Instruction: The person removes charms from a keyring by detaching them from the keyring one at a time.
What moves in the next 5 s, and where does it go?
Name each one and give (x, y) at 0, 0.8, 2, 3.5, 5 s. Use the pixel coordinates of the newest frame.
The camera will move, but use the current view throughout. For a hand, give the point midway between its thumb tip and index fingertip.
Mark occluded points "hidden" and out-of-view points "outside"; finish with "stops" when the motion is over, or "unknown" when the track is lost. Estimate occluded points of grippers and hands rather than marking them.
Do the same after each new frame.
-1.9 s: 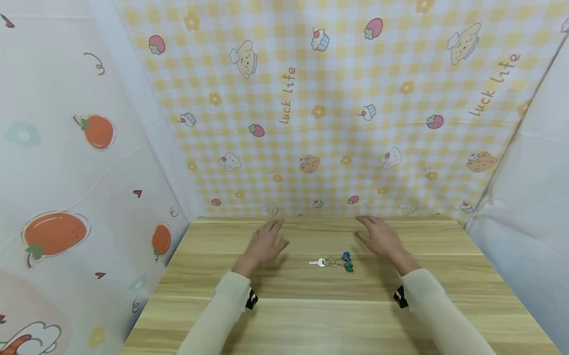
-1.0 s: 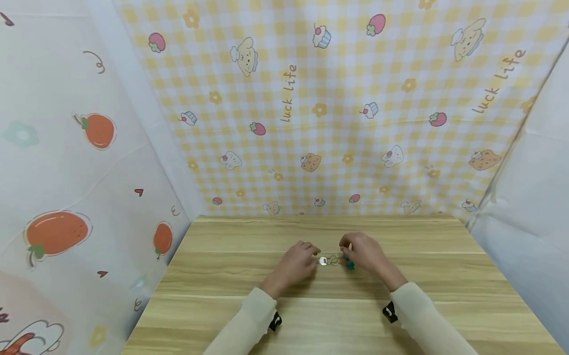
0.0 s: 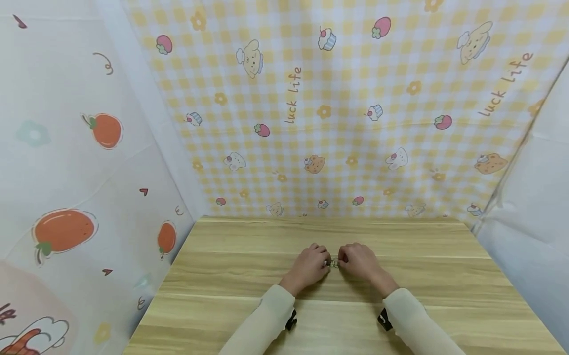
left hand: (327, 268) (331, 268) (324, 256) stops
right hand: (338, 264) (338, 264) (328, 256) (328, 255) (324, 260)

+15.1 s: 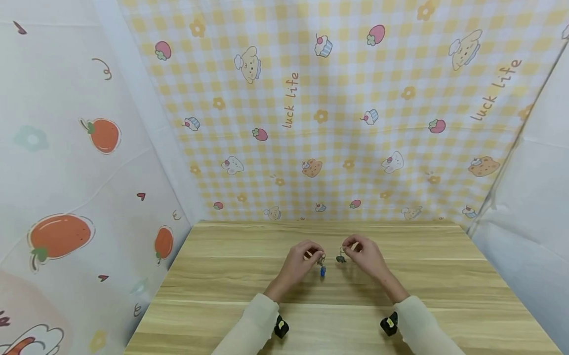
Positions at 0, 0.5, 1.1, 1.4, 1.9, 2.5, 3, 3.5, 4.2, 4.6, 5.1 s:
green charm with ring: (340, 258) (351, 253) (359, 248) (362, 248) (369, 254) stops
right hand: (342, 249) (352, 242) (363, 239) (370, 242) (380, 246) (385, 251) (385, 251) (361, 244) (320, 263) (321, 260) (323, 254)

